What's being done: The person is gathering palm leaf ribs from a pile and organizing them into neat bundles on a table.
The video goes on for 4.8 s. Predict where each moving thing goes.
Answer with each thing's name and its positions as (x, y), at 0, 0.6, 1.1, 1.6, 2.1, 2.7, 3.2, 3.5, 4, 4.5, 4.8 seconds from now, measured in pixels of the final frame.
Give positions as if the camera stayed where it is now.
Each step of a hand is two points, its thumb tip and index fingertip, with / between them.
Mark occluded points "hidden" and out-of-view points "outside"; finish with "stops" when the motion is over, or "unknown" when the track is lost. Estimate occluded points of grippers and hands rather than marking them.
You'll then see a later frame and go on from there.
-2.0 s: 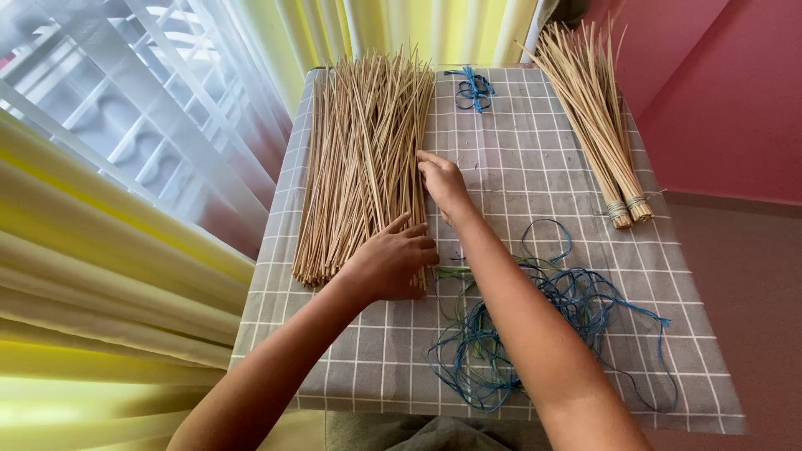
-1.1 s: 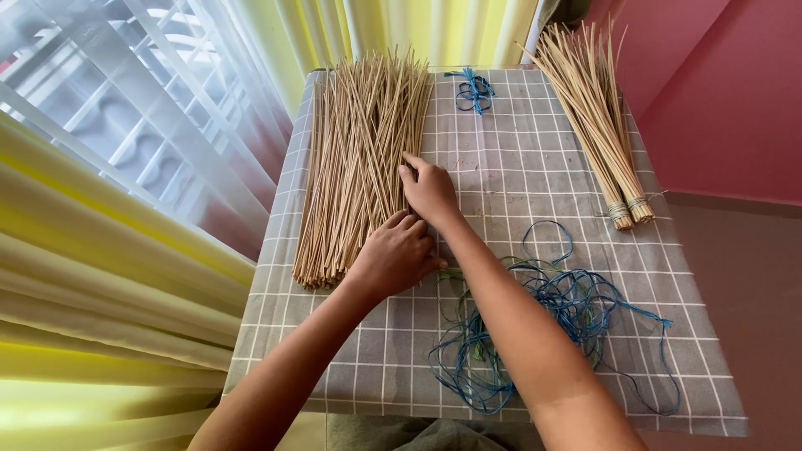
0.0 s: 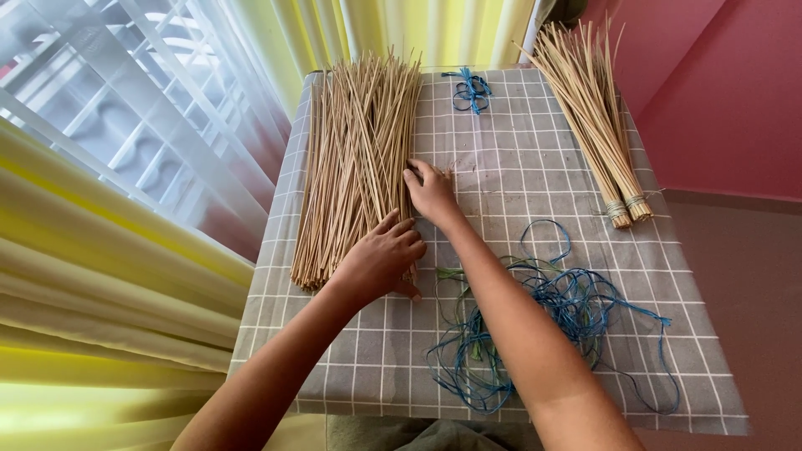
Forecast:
bundle of palm ribs: (601, 125) (601, 125) (601, 125) (601, 125) (601, 125) (601, 125) (603, 119) (601, 116) (608, 110) (602, 86) (459, 74)
pale tie string: (635, 199) (635, 199) (635, 199) (635, 199) (635, 199) (635, 199) hidden hidden hidden (619, 222) (515, 231)
left hand: (418, 303)/(420, 250) (440, 292)/(428, 254) (444, 280)/(439, 244) (371, 184)/(363, 184) (373, 179)/(357, 174) (367, 172)/(352, 172) (372, 184)/(353, 172) (377, 179)/(352, 170) (385, 193)/(357, 167) (433, 186)/(439, 169) (481, 124)/(510, 107)
right hand: (404, 169)/(408, 160) (414, 163)/(415, 158) (413, 170)/(413, 167) (400, 191)/(403, 196) (389, 207)/(375, 200) (471, 166)/(464, 163) (609, 170)/(635, 167) (611, 173)/(630, 169) (626, 155)/(646, 159) (631, 161)/(599, 168) (504, 163)/(466, 175)

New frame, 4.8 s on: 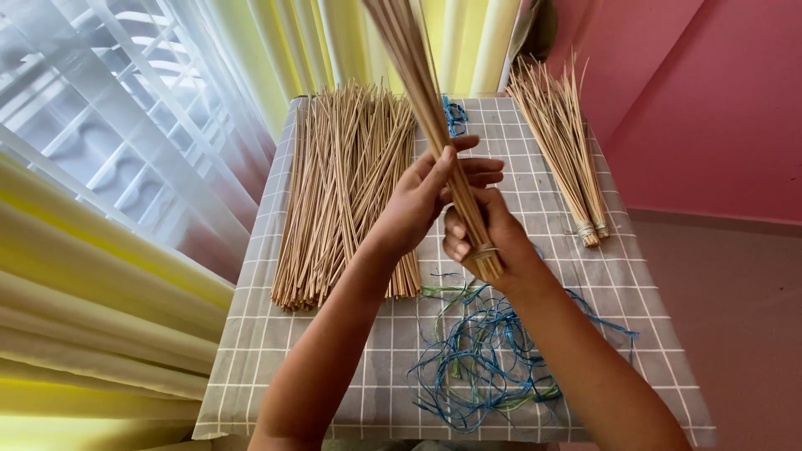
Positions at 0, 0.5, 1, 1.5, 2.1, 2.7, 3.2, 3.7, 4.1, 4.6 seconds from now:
bundle of palm ribs: (426, 106) (380, 102) (381, 105) (396, 108) (408, 104) (361, 102) (375, 103) (366, 90) (324, 94) (308, 91)
pale tie string: (484, 251) (403, 236) (400, 241) (405, 245) (406, 246) (420, 218) (472, 230) (487, 222) (481, 195) (460, 194)
left hand: (448, 151)/(475, 135) (410, 134)/(404, 144) (408, 138)/(404, 151) (418, 142)/(417, 160) (423, 144)/(421, 168) (393, 128)/(401, 145) (428, 143)/(439, 167) (437, 143)/(444, 153) (406, 131)/(420, 140) (380, 123)/(401, 137)
right hand: (473, 186)/(438, 197) (429, 226)/(418, 218) (416, 240)/(409, 234) (423, 248)/(419, 242) (413, 243)/(413, 241) (449, 233)/(446, 231) (525, 224)/(515, 220) (491, 231)/(466, 217) (487, 207)/(478, 201) (562, 246)/(546, 246)

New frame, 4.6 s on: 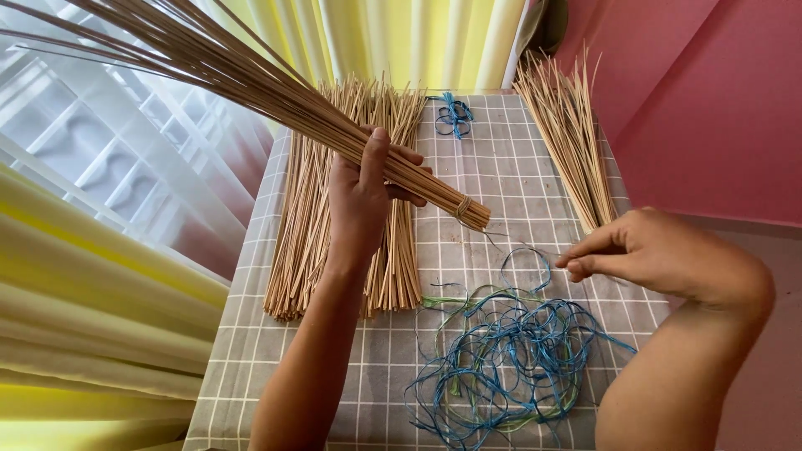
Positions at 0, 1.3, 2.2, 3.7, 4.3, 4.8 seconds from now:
bundle of palm ribs: (294, 106) (308, 111) (270, 146) (305, 118) (275, 115) (342, 118)
pale tie string: (465, 208) (488, 229) (463, 183) (502, 237) (585, 302) (509, 318)
left hand: (379, 135)/(401, 149) (410, 150)/(418, 156) (335, 143)/(349, 141) (390, 146)/(404, 151) (349, 135)/(383, 156) (417, 162)/(425, 165)
right hand: (575, 268)/(556, 265) (476, 255)/(479, 221) (487, 214)/(477, 237) (482, 261)/(472, 236) (590, 302)/(574, 296) (474, 272)/(459, 239)

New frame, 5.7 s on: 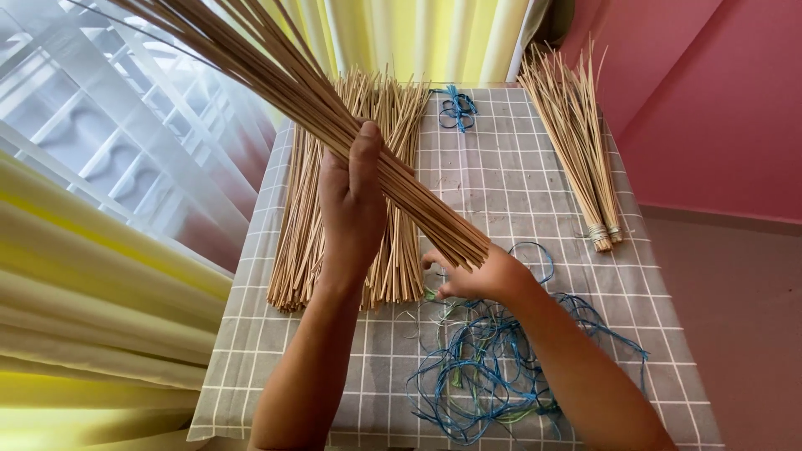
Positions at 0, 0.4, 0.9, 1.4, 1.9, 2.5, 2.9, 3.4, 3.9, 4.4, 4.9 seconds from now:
bundle of palm ribs: (313, 110) (336, 112) (315, 115) (311, 159) (335, 169) (344, 181) hidden hidden hidden hidden hidden
left hand: (363, 130)/(373, 143) (382, 130)/(393, 144) (349, 140)/(356, 158) (328, 196)/(302, 208) (357, 206)/(335, 213) (374, 203)/(336, 212) (343, 199)/(337, 179) (353, 205)/(346, 175) (342, 186)/(336, 174) (325, 188)/(300, 167) (329, 188)/(312, 175)
right hand: (439, 297)/(436, 273) (454, 297)/(453, 292) (440, 308)/(444, 305) (590, 362)/(574, 351) (523, 323)/(504, 308) (378, 194)/(393, 176) (357, 189)/(389, 180) (362, 202)/(384, 177) (363, 191)/(386, 175) (372, 187)/(391, 175) (383, 181)/(397, 171)

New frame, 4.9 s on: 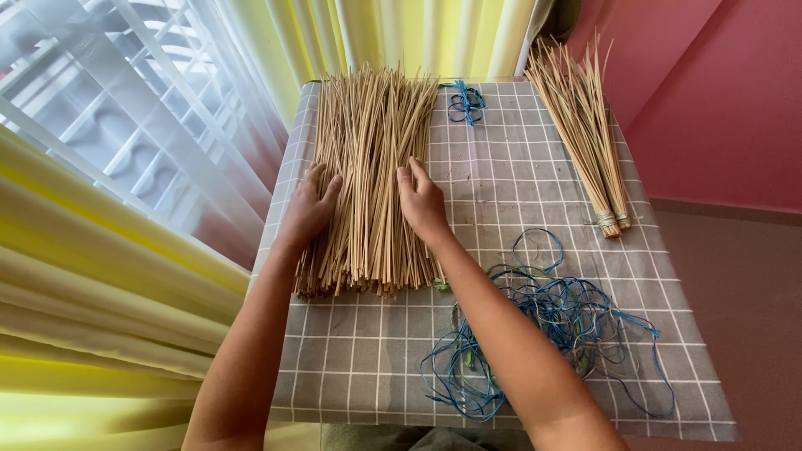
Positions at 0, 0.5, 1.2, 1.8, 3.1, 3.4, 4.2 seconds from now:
bundle of palm ribs: (573, 142) (573, 142) (573, 142) (573, 142) (578, 126) (545, 101) (392, 100)
pale tie string: (606, 222) (606, 222) (606, 222) (606, 222) hidden (580, 229) (430, 234)
left hand: (344, 177)/(327, 167) (374, 190)/(381, 176) (428, 262)/(427, 247) (438, 291)/(441, 261) (460, 253)/(443, 236) (471, 198)/(490, 193) (431, 129)/(425, 150)
right hand: (397, 168)/(410, 160) (430, 214)/(435, 222) (428, 218)/(428, 220) (459, 298)/(461, 295) (591, 190)/(611, 187) (574, 179)/(562, 189) (443, 227)/(436, 217)

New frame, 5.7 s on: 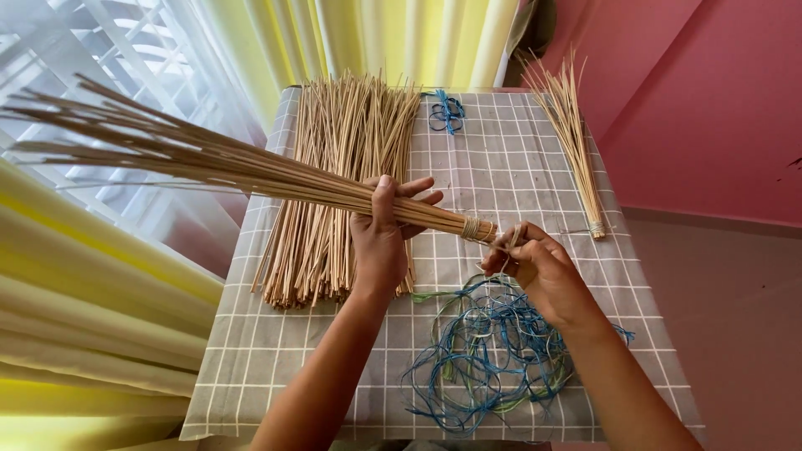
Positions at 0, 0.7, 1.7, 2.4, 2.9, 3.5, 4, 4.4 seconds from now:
bundle of palm ribs: (276, 174) (268, 173) (266, 143) (336, 153) (338, 166) (340, 177) hidden hidden
thin bundle of palm ribs: (571, 142) (571, 142) (571, 142) (571, 142) (571, 142) (571, 142) (572, 140) (596, 117)
pale tie string: (476, 231) (460, 240) (512, 297) (549, 346) (558, 341) stops
left hand: (383, 176)/(391, 193) (375, 183)/(381, 197) (389, 191)/(401, 221) (348, 187)/(321, 198) (360, 192)/(330, 200) (355, 186)/(317, 167) (359, 183)/(326, 164) (380, 194)/(372, 170)
right hand: (512, 253)/(505, 244) (512, 269)/(505, 263) (498, 303)/(495, 289) (540, 316)/(532, 303) (540, 325)/(532, 309) (584, 246)/(583, 239) (577, 201)/(602, 204) (618, 194)/(630, 200)

